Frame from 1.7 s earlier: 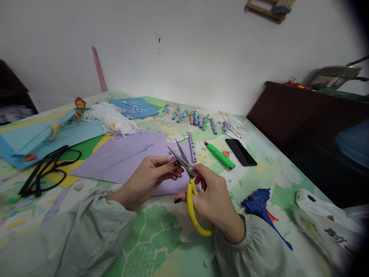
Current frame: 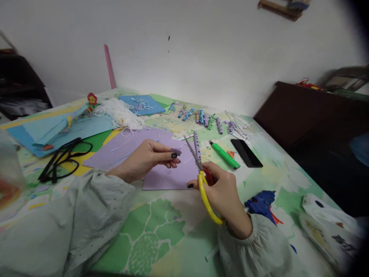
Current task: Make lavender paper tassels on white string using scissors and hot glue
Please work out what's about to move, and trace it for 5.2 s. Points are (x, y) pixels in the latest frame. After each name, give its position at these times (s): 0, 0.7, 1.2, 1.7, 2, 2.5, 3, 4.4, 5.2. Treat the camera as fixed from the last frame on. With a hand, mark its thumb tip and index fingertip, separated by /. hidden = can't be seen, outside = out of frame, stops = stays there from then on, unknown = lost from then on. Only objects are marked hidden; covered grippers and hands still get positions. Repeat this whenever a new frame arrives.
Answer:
scissors with yellow and red handles: (202, 171) (200, 172) (196, 172) (197, 173) (196, 173) (196, 173) (196, 173) (194, 175) (202, 171)
left hand: (178, 156)/(181, 154) (180, 153)/(181, 149) (183, 162)/(181, 154) (180, 160)/(179, 153) (177, 159)/(176, 150) (175, 157)/(174, 149) (178, 157)/(176, 145) (176, 161)/(179, 160) (179, 155)/(178, 153)
right hand: (191, 181)/(201, 179) (189, 183)/(197, 178) (192, 184)/(195, 172) (192, 183)/(196, 175) (192, 183)/(196, 175) (192, 182)/(195, 175) (192, 181)/(196, 179) (189, 186)/(193, 180) (193, 180)/(199, 178)

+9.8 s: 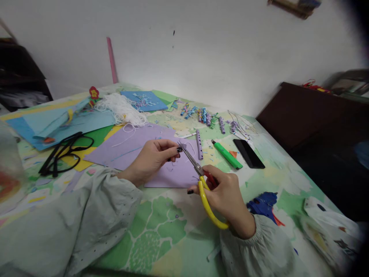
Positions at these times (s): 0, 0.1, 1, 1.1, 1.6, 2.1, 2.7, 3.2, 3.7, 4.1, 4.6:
right hand: (194, 183)/(201, 181) (194, 183)/(200, 181) (195, 185)/(201, 182) (195, 185)/(201, 182) (191, 192)/(200, 188) (190, 195)/(196, 183) (183, 192)/(200, 190) (184, 191)/(197, 189) (186, 189)/(195, 187) (188, 189)/(197, 185) (190, 189)/(201, 186)

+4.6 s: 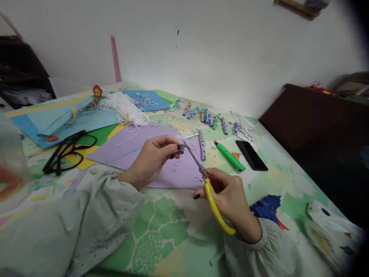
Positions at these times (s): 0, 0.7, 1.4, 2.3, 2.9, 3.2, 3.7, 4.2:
right hand: (194, 190)/(205, 188) (192, 187)/(203, 181) (194, 186)/(206, 177) (199, 187)/(204, 179) stops

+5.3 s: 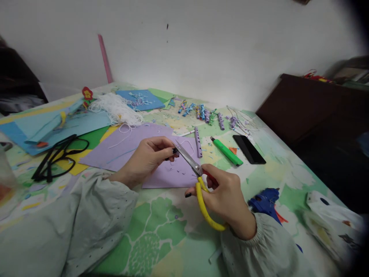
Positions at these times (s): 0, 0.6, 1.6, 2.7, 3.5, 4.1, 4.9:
scissors with yellow and red handles: (199, 173) (199, 174) (199, 173) (204, 167) (204, 163) stops
small lavender paper cutout: (178, 150) (176, 150) (174, 150) (194, 180) (196, 177) stops
left hand: (178, 151)/(176, 151) (175, 151)/(176, 151) (173, 151)/(175, 150) (194, 183)/(201, 177) (199, 185)/(198, 175) (199, 180)/(198, 172) (198, 182)/(197, 174)
right hand: (194, 186)/(200, 182) (193, 186)/(202, 185) (192, 185)/(198, 180) (210, 170)/(204, 165) (196, 176)/(198, 172) (198, 178)/(199, 170) (199, 180)/(199, 168)

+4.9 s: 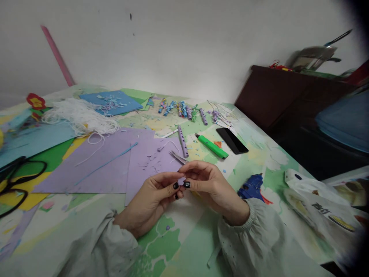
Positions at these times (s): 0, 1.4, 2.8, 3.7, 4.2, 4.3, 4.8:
small lavender paper cutout: (182, 182) (178, 178) (179, 179) (180, 182) (178, 180) (178, 180) (170, 176)
left hand: (184, 187)/(183, 178) (178, 179)/(177, 169) (182, 181)/(178, 179) (182, 188)/(184, 181) (178, 177)/(177, 169) (177, 178)/(178, 170) (172, 173)/(175, 166)
right hand: (184, 185)/(183, 172) (182, 176)/(182, 173) (184, 178)/(178, 178) (184, 181)/(181, 183) (183, 173)/(183, 175) (182, 175)/(183, 176) (182, 178)/(183, 175)

